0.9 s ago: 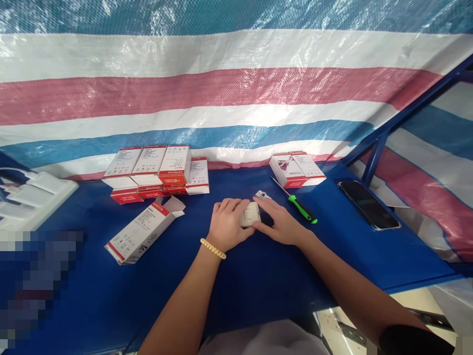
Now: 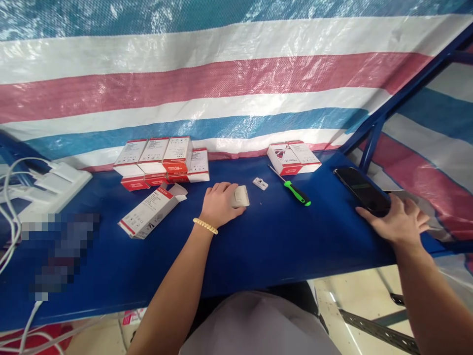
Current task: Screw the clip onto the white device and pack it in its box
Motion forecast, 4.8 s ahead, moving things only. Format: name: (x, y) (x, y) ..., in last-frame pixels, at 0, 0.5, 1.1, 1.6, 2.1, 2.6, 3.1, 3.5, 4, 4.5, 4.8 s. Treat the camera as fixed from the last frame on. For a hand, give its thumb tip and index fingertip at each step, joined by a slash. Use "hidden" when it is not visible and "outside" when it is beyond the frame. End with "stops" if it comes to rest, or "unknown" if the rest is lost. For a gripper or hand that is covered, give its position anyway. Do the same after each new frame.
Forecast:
white plastic device: (239, 197) (238, 202) (234, 207) (235, 205) (236, 202) (235, 201) (233, 199) (229, 198) stops
left hand: (242, 207)/(237, 187) (241, 213)/(236, 194) (235, 218)/(234, 195) (235, 216)/(235, 194) (236, 214)/(234, 192) (236, 212)/(231, 190) (234, 210)/(229, 189) (230, 210)/(225, 189) (230, 211)/(226, 190) (232, 211)/(227, 190) (235, 211)/(229, 189)
right hand: (357, 204)/(385, 195) (273, 205)/(270, 200) (258, 203)/(257, 205) (244, 203)/(242, 204) (241, 198)/(244, 200) (237, 197)/(241, 199) (233, 195)/(238, 196) (230, 193)/(234, 195) (232, 195)/(236, 195) (231, 195)/(235, 196) (232, 191)/(237, 196)

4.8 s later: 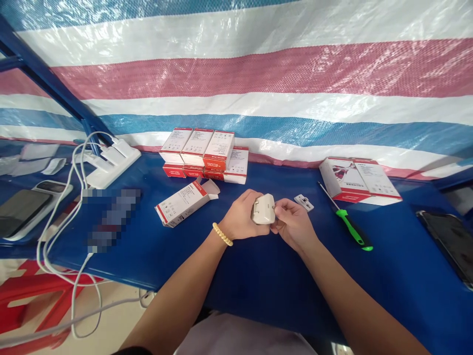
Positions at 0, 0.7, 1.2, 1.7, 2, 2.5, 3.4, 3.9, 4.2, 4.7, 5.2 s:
white plastic device: (263, 209) (249, 199) (251, 203) (252, 203) (253, 205) (252, 205) (251, 201) (249, 202) (248, 202) (246, 202) (244, 199)
green and black screwdriver: (346, 219) (346, 217) (328, 196) (324, 208) (319, 208) (318, 209) (315, 210) (306, 205) (306, 206) (302, 206) (299, 204)
left hand: (269, 226)/(268, 201) (251, 212)/(251, 188) (251, 213)/(253, 190) (250, 213)/(255, 192) (252, 214)/(256, 193) (252, 213)/(255, 194) (248, 210)/(249, 191) (243, 209)/(248, 191) (242, 208)/(248, 191) (239, 206)/(245, 191) (238, 205)/(243, 189)
right hand: (274, 207)/(276, 212) (332, 220)/(349, 215) (340, 198)/(342, 193) (338, 193)/(346, 203) (333, 195)/(342, 202) (333, 195)/(340, 201) (334, 199)/(340, 206) (326, 200)/(331, 197) (334, 189)/(326, 200) (331, 192)/(333, 216) (326, 192)/(325, 214)

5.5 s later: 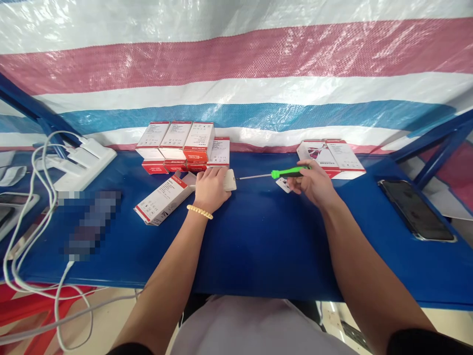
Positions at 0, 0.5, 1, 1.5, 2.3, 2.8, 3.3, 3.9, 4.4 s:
white plastic device: (229, 180) (226, 177) (223, 179) (227, 182) (227, 181) (235, 184) (238, 190) (246, 196) (251, 194)
green and black screwdriver: (277, 175) (273, 168) (269, 171) (273, 171) (276, 170) (316, 174) (311, 194) (309, 186) (312, 189)
left hand: (225, 188)/(227, 171) (233, 188)/(224, 167) (231, 190)/(222, 168) (234, 192)/(227, 170) (236, 191)/(226, 169) (244, 195)/(235, 172) (245, 203)/(239, 176) (251, 205)/(252, 184) (258, 205)/(261, 185)
right hand: (297, 166)/(298, 164) (292, 149)/(286, 159) (288, 155)/(284, 162) (293, 155)/(288, 163) (286, 157)/(289, 163) (338, 169)/(336, 176) (312, 202)/(325, 207) (306, 195)/(316, 189) (265, 191)/(266, 175)

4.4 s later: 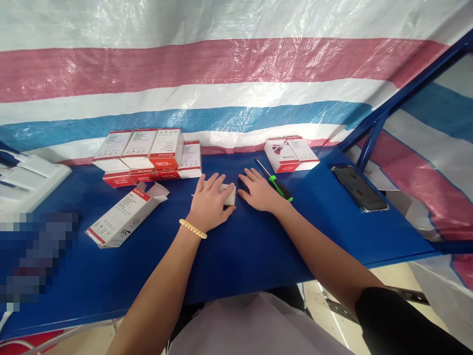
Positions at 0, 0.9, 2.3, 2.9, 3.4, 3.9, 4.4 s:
white plastic device: (225, 194) (229, 195) (231, 182) (240, 176) (239, 181) (269, 175) (250, 178)
red and white product box: (124, 217) (124, 217) (190, 199) (202, 185) (191, 171) (188, 181) (205, 191)
left hand: (233, 205)/(234, 185) (228, 205)/(226, 179) (218, 198)/(216, 184) (215, 198)/(221, 185) (208, 189)/(179, 162) (210, 192)/(214, 165) (234, 195)/(227, 171)
right hand: (239, 190)/(239, 175) (228, 207)/(229, 184) (232, 193)/(238, 177) (236, 186)/(246, 173) (239, 193)/(245, 176) (273, 170)/(257, 160) (242, 185)/(263, 164)

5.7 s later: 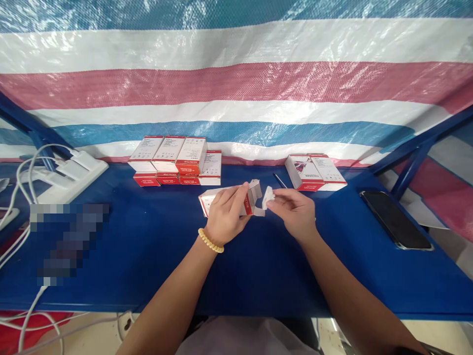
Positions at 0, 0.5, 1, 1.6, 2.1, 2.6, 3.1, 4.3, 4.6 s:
red and white product box: (229, 201) (236, 207) (233, 195) (234, 201) (213, 194) (211, 197) (228, 197) (241, 204) (269, 181)
left hand: (250, 207)/(250, 181) (263, 215)/(260, 190) (252, 200)/(229, 183) (258, 221)/(249, 197) (247, 207)/(223, 180) (238, 197)/(229, 181) (239, 217)/(230, 175) (249, 244)/(252, 193) (237, 213)/(233, 186)
right hand: (267, 201)/(271, 193) (260, 203)/(256, 192) (253, 220)/(254, 193) (250, 221)/(248, 204) (246, 190)/(244, 178) (238, 188)/(239, 192) (249, 207)/(254, 195) (245, 219)/(253, 191) (274, 193)/(288, 171)

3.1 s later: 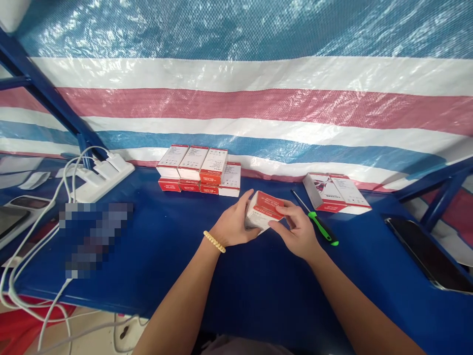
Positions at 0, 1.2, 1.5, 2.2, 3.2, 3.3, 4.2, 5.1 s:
red and white product box: (264, 211) (268, 220) (300, 201) (347, 184) (354, 187) stops
black smartphone: (427, 252) (427, 252) (427, 252) (427, 252) (427, 252) (427, 252) (407, 220) (407, 219)
left hand: (258, 231)/(253, 188) (268, 260)/(273, 208) (256, 227)/(252, 198) (255, 224)/(257, 210) (256, 226)/(258, 214) (255, 225)/(257, 214) (256, 225)/(258, 213) (257, 227)/(259, 216)
right hand: (272, 222)/(277, 210) (262, 233)/(272, 206) (296, 210)/(310, 189) (343, 191)/(358, 179) (336, 210)/(377, 190) unknown

